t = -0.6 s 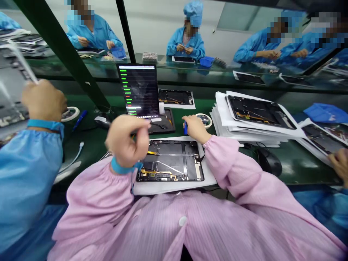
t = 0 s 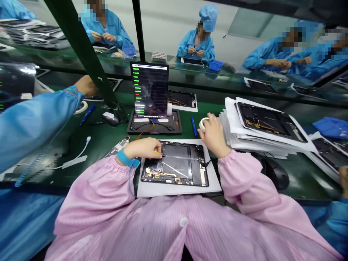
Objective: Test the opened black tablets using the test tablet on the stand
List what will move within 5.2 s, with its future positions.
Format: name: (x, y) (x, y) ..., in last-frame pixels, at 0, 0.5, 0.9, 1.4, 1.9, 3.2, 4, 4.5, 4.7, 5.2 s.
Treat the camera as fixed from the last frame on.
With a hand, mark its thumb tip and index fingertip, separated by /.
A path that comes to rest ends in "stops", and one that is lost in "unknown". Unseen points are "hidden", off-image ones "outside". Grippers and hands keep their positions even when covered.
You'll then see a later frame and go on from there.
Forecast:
opened black tablet on white sheet: (175, 164) (174, 163) (175, 163) (199, 85) (202, 100) (183, 97) stops
opened black tablet on white sheet: hidden hidden hidden hidden hidden hidden (269, 130) (226, 142) (197, 162) (172, 161)
opened black tablet on white sheet: (269, 122) (269, 122) (269, 122) (269, 122) (269, 122) (278, 118) (275, 116) (262, 120) stops
orange flex ribbon cable: (160, 154) (159, 154) (159, 148) hidden hidden hidden hidden hidden (148, 136) (152, 146)
left hand: (162, 156)/(158, 157) (160, 153)/(162, 156) (166, 146)/(161, 148) (153, 113)/(151, 118) (161, 120)/(160, 125) (262, 112)/(255, 118) (261, 105)/(262, 109) (176, 130)/(175, 129) (149, 140)/(148, 136) (163, 148)/(164, 147)
right hand: (199, 129)/(199, 123) (178, 142)/(181, 141) (178, 140)/(182, 142) (214, 83)/(212, 88) (194, 83)/(196, 79) (263, 123)/(258, 123) (248, 137)/(245, 129) (263, 140)/(249, 139) (223, 152)/(215, 145) (189, 150)/(189, 148)

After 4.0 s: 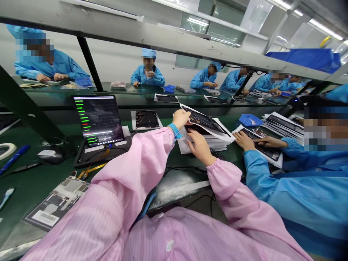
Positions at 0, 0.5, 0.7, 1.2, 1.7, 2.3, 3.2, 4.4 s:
opened black tablet on white sheet: (197, 131) (172, 147) (154, 173) (135, 183) stops
orange flex ribbon cable: hidden hidden (97, 163) (104, 173) (110, 182) (112, 182) (111, 182) (114, 181)
left hand: (189, 115)/(189, 118) (117, 150)/(119, 149) (98, 168)/(98, 163) (110, 171)/(113, 169) (106, 183)/(110, 182) (107, 183)/(112, 183) (105, 183)/(112, 182) (110, 181)/(113, 181)
right hand: (188, 140)/(186, 134) (191, 140)/(185, 142) (167, 158)/(164, 153) (143, 165)/(144, 163) (116, 180)/(117, 180) (115, 180)/(116, 180) (115, 180)/(116, 180) (118, 178)/(117, 179)

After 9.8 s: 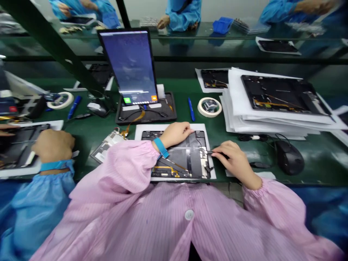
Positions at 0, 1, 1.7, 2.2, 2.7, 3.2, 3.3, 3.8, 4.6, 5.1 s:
black adapter cable: hidden hidden hidden hidden hidden hidden hidden hidden (222, 154) (213, 152)
black test plug with metal tip: (211, 153) (212, 150) (212, 150) (211, 150) (212, 151) (211, 151) (212, 151) (214, 150) (210, 161) hidden
left hand: (195, 131)/(190, 134) (122, 89)/(122, 86) (134, 79)/(121, 67) (127, 67)/(123, 63) (122, 60)/(104, 54) (152, 90)/(144, 72) (153, 89)/(143, 71) (194, 130)/(190, 132) stops
right hand: (215, 154)/(215, 155) (213, 154)/(214, 151) (213, 153)/(214, 151) (213, 153)/(213, 152) (213, 153)/(213, 152) (213, 153)/(213, 153) (213, 153)/(213, 153) (216, 153)/(215, 152) (218, 169)/(208, 162) (213, 151)/(213, 152)

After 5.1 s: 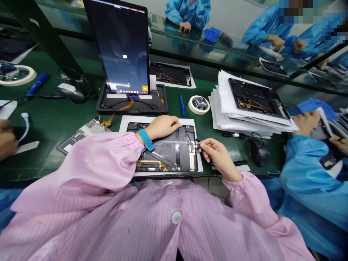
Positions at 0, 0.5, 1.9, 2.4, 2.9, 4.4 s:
right hand: (200, 143)/(200, 145) (195, 151)/(197, 140) unknown

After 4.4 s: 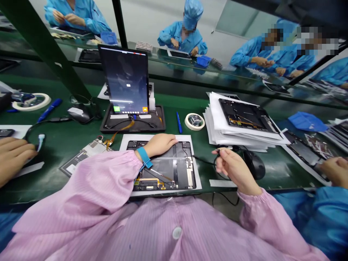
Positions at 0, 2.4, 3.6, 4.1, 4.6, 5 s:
blue pen: (179, 123) (179, 123) (179, 123) (179, 123) (179, 122) (211, 125)
black adapter cable: (202, 159) (200, 151) (200, 151) (194, 156) (194, 155) (193, 154)
left hand: (177, 141)/(174, 145) (178, 140)/(173, 144) (178, 140)/(174, 144) (178, 141)/(174, 144) (153, 108)/(155, 109) (116, 109)/(113, 107)

